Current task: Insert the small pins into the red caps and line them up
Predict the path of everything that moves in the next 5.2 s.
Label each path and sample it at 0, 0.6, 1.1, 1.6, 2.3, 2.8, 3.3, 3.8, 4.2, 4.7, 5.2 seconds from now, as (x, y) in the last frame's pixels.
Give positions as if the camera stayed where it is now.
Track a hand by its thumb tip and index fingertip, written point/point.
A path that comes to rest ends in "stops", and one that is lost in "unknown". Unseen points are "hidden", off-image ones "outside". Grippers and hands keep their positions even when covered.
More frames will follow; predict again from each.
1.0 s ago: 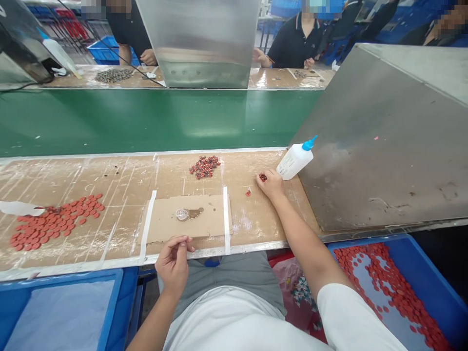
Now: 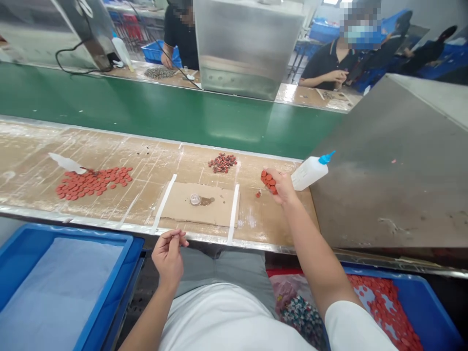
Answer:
handful of red caps with pins: (269, 181) (44, 281) outside outside stops
red cap with pin: hidden hidden hidden hidden hidden hidden hidden hidden (41, 350) (42, 347) outside
left hand: (179, 235)/(179, 232) (127, 323)/(130, 311) outside/(123, 347) outside outside outside outside outside outside outside outside
right hand: (265, 167)/(270, 176) outside outside outside outside outside (54, 347)/(49, 349) outside (48, 349)/outside (51, 343)/(41, 346) outside

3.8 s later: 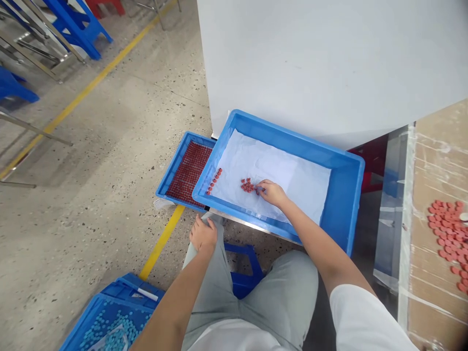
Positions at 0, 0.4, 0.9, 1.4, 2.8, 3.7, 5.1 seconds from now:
red cap with pin: hidden (262, 187) (263, 186) (257, 175) (221, 165) stops
red cap with pin: hidden hidden hidden hidden hidden (245, 175) (233, 166)
right hand: (261, 192)/(255, 188) (261, 190)/(257, 188) (264, 190)/(262, 183) (258, 177)/(255, 175) (226, 167)/(221, 163) (243, 180)/(243, 176) (234, 168)/(232, 165)

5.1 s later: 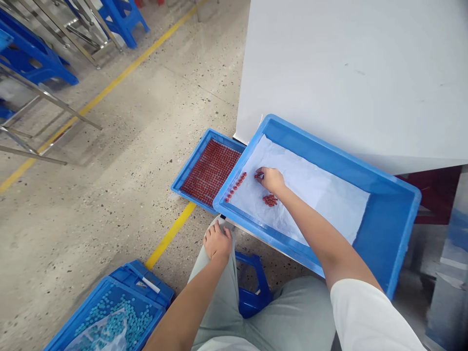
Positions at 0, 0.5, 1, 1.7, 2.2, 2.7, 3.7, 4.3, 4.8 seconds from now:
red cap with pin: (258, 175) (248, 170) (248, 171) (248, 171) (248, 171) hidden hidden hidden hidden
red cap with pin: hidden hidden hidden (271, 185) (261, 174) (256, 170) (250, 167) stops
right hand: (259, 178)/(256, 173) (252, 173)/(248, 167) (269, 167)/(268, 166) (273, 186)/(272, 185) (262, 177)/(260, 172) (258, 172)/(257, 166) (271, 188)/(272, 187) (276, 194)/(274, 196) (277, 195)/(275, 195)

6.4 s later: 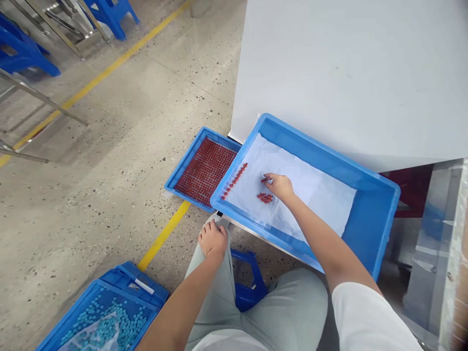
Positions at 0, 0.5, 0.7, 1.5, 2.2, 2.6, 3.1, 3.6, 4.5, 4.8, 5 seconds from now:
red cap with pin: (263, 179) (255, 165) (255, 164) (249, 160) (248, 160) (248, 160) (248, 160) (248, 160) hidden hidden hidden
red cap with pin: hidden hidden hidden hidden hidden (262, 193) (264, 175) (262, 171) (253, 157) stops
right hand: (266, 182)/(264, 177) (256, 167)/(258, 163) (257, 167)/(259, 160) (251, 163)/(251, 155) (264, 191)/(264, 188) (264, 196)/(263, 195) (264, 176)/(265, 174) (263, 174)/(264, 167) (253, 160)/(253, 155) (256, 160)/(256, 157) (259, 180)/(261, 179)

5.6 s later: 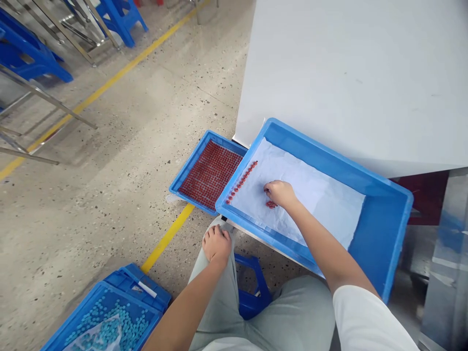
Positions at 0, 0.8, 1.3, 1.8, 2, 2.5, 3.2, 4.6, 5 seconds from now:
red cap with pin: (266, 189) (267, 174) (262, 160) (259, 159) (260, 160) (256, 161) (256, 163) (256, 158) (256, 158)
right hand: (269, 192)/(265, 192) (267, 177)/(268, 171) (263, 163)/(263, 158) (261, 162)/(259, 156) (260, 165)/(260, 158) (258, 164)/(258, 158) (257, 168)/(257, 163) (274, 171)/(271, 168) (279, 203)/(276, 201)

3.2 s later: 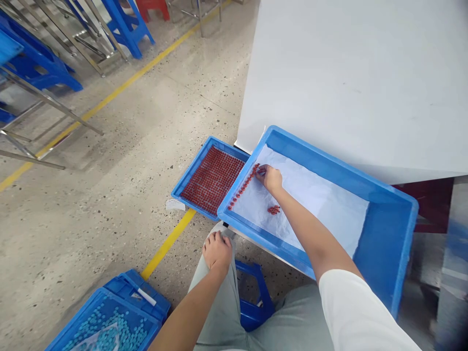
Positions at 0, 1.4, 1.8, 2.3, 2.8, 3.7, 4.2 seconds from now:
red cap with pin: hidden hidden (280, 207) (282, 193) (281, 191) (277, 177) (262, 161)
right hand: (258, 174)/(258, 169) (275, 177)/(273, 174) (281, 210)/(278, 207) (283, 194)/(280, 192) (282, 194)/(278, 190) (278, 178)/(277, 174) (263, 165)/(262, 161)

